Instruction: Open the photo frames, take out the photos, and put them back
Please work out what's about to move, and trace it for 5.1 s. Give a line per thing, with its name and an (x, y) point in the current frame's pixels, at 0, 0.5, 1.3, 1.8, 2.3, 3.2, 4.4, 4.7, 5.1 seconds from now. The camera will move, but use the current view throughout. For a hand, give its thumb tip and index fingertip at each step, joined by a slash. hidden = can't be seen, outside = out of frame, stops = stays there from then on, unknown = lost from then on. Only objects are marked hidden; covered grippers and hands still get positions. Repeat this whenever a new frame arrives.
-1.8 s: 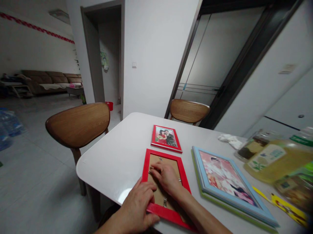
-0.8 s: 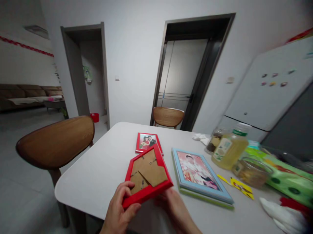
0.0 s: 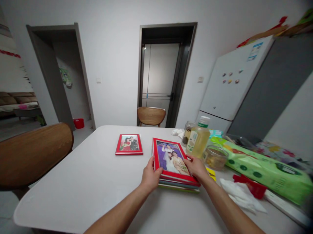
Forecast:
red frame for couple portrait: (129, 144) (130, 143) (115, 193) (117, 178) (121, 179) (119, 180) (118, 179) (116, 179) (115, 179)
photo of couple in red dress and dark suit: (129, 143) (130, 143) (116, 190) hidden hidden hidden hidden hidden hidden
left hand: (162, 168)/(157, 156) (140, 157)/(136, 148) (118, 227)/(120, 211) (103, 198)/(98, 179) (109, 208)/(105, 186) (110, 210)/(109, 201) (110, 209)/(108, 200) (111, 208)/(110, 196) (110, 208)/(109, 182)
right hand: (184, 158)/(185, 155) (153, 166)/(150, 160) (136, 181)/(137, 170) (121, 185)/(120, 175) (125, 189)/(119, 182) (113, 177)/(113, 176) (135, 173)/(130, 173) (128, 177)/(128, 173) (124, 182)/(124, 171)

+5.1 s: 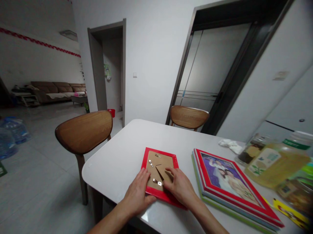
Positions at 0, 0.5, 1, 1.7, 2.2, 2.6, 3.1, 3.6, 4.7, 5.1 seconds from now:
red frame for couple portrait: (162, 174) (163, 177) (162, 175) (162, 179) (162, 180) stops
brown backing board with stand: (161, 172) (142, 164) (124, 167) (120, 167) (120, 167) (120, 167) (120, 167) (120, 167) (121, 168) (123, 162)
photo of couple in red dress and dark suit: hidden (163, 173) (163, 173) (146, 150) (139, 170) (139, 169) (145, 160) (166, 176) (165, 180) (165, 180)
left hand: (152, 199)/(150, 174) (133, 163)/(134, 159) (118, 165)/(115, 154) (142, 165)/(143, 153) (123, 174)/(124, 165) (139, 190)/(145, 173) (139, 162)/(140, 155) (148, 178)/(149, 166) (116, 187)/(115, 172) (122, 178)/(122, 164)
right hand: (167, 180)/(165, 168) (168, 172)/(169, 164) (178, 176)/(181, 164) (177, 176)/(181, 164) (180, 181)/(179, 173) (150, 168)/(153, 159) (155, 166)/(157, 159) (179, 176)/(175, 165) (127, 185)/(130, 174) (136, 175)/(135, 165)

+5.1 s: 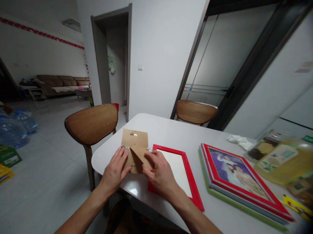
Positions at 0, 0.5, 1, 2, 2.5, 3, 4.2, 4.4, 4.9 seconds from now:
red frame for couple portrait: (174, 174) (174, 172) (174, 170) (168, 166) (169, 167) (169, 167) (169, 167) (169, 166) (168, 169)
brown backing board with stand: (134, 151) (174, 171) (175, 170) (169, 166) (170, 166) (169, 167) (168, 164) (168, 164) (168, 168)
left hand: (131, 167)/(130, 154) (168, 188)/(166, 169) (168, 186)/(169, 177) (166, 194)/(164, 180) (164, 193)/(163, 183) (165, 193)/(164, 179) (163, 191)/(162, 183) stops
right hand: (146, 165)/(144, 155) (188, 182)/(185, 175) (184, 189)/(183, 180) (178, 179)/(174, 169) (181, 169)/(178, 171) (178, 171)/(174, 165) unknown

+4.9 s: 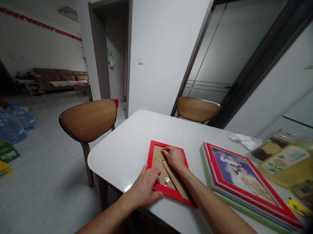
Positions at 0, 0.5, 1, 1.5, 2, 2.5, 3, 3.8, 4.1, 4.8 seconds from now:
red frame with purple portrait: (243, 175) (243, 175) (243, 175) (243, 175) (243, 175) (214, 166) (175, 142) (179, 136) stops
red frame for couple portrait: (169, 170) (170, 170) (179, 161) (268, 166) (256, 175) (214, 155) (176, 133) (191, 138) (191, 138) (176, 136)
brown backing board with stand: (169, 170) (170, 170) (166, 141) hidden hidden hidden hidden hidden hidden hidden
photo of couple in red dress and dark suit: hidden hidden (186, 155) (284, 166) (266, 177) (218, 154) (178, 132) (204, 137) (204, 137) (179, 136)
light blue photo frame: (247, 208) (247, 208) (247, 208) (247, 208) (247, 208) (210, 176) (174, 151) stops
green photo frame: (246, 216) (246, 216) (246, 216) (246, 216) (246, 216) (209, 181) (173, 154) (181, 155) stops
left hand: (162, 195)/(162, 186) (166, 198)/(163, 183) (180, 176)/(178, 168) (239, 177)/(219, 164) (237, 188)/(233, 172) (195, 170)/(194, 153) (163, 147)/(161, 135) (207, 137)/(187, 116) (171, 113)/(184, 138) (167, 146)/(168, 153)
right hand: (164, 150)/(163, 150) (167, 143)/(168, 147) (185, 170)/(174, 167) (282, 172)/(265, 167) (278, 180)/(269, 180) (236, 169)/(226, 166) (190, 141)/(184, 142) (205, 138)/(206, 117) (218, 123)/(209, 146) (176, 154)/(173, 148)

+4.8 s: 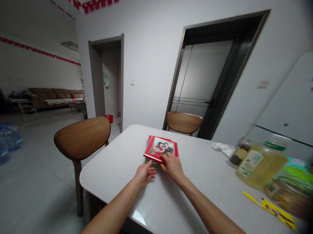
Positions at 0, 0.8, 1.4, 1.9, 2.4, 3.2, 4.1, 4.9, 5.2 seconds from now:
red frame for couple portrait: (161, 149) (168, 208) (163, 203) (163, 200) (163, 202) (162, 197) (162, 199) stops
brown backing board with stand: hidden (166, 204) (163, 203) (163, 200) (162, 201) (162, 196) (161, 196) stops
left hand: (153, 158)/(155, 165) outside outside (145, 192)/(147, 176) (143, 193)/(148, 177) (142, 193)/(144, 175) (143, 193)/(149, 189) (143, 193)/(147, 181) (146, 191)/(147, 178)
right hand: (162, 165)/(160, 160) (187, 192)/(180, 180) (181, 202)/(178, 189) (177, 195)/(173, 193) (179, 197)/(173, 194) unknown

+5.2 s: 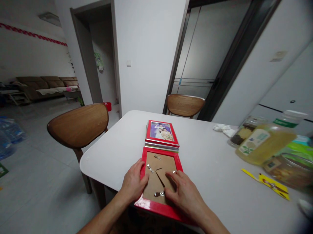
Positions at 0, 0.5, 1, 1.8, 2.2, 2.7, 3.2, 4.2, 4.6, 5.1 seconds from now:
red frame for couple portrait: (162, 182) (169, 187) (167, 181) (179, 186) (177, 186) stops
brown backing board with stand: (162, 180) (145, 167) (124, 169) (120, 169) (120, 169) (120, 169) (120, 169) (120, 169) (120, 169) (124, 169)
photo of couple in red dress and dark suit: hidden (168, 179) (168, 179) (149, 168) (146, 175) (147, 175) (144, 154) (176, 181) (174, 183) (175, 183)
left hand: (146, 174)/(146, 162) (135, 160)/(135, 161) (115, 162)/(113, 157) (142, 172)/(144, 160) (130, 181)/(132, 174) (144, 204)/(157, 183) (134, 162)/(137, 154) (169, 224)/(170, 192) (140, 210)/(145, 180) (118, 190)/(119, 174)
right hand: (168, 186)/(165, 174) (165, 174)/(164, 163) (185, 174)/(186, 162) (194, 174)/(197, 163) (193, 177)/(194, 170) (189, 178)/(189, 172) (174, 177)/(169, 171) (184, 169)/(181, 165) (177, 170)/(181, 163) (132, 190)/(129, 172)

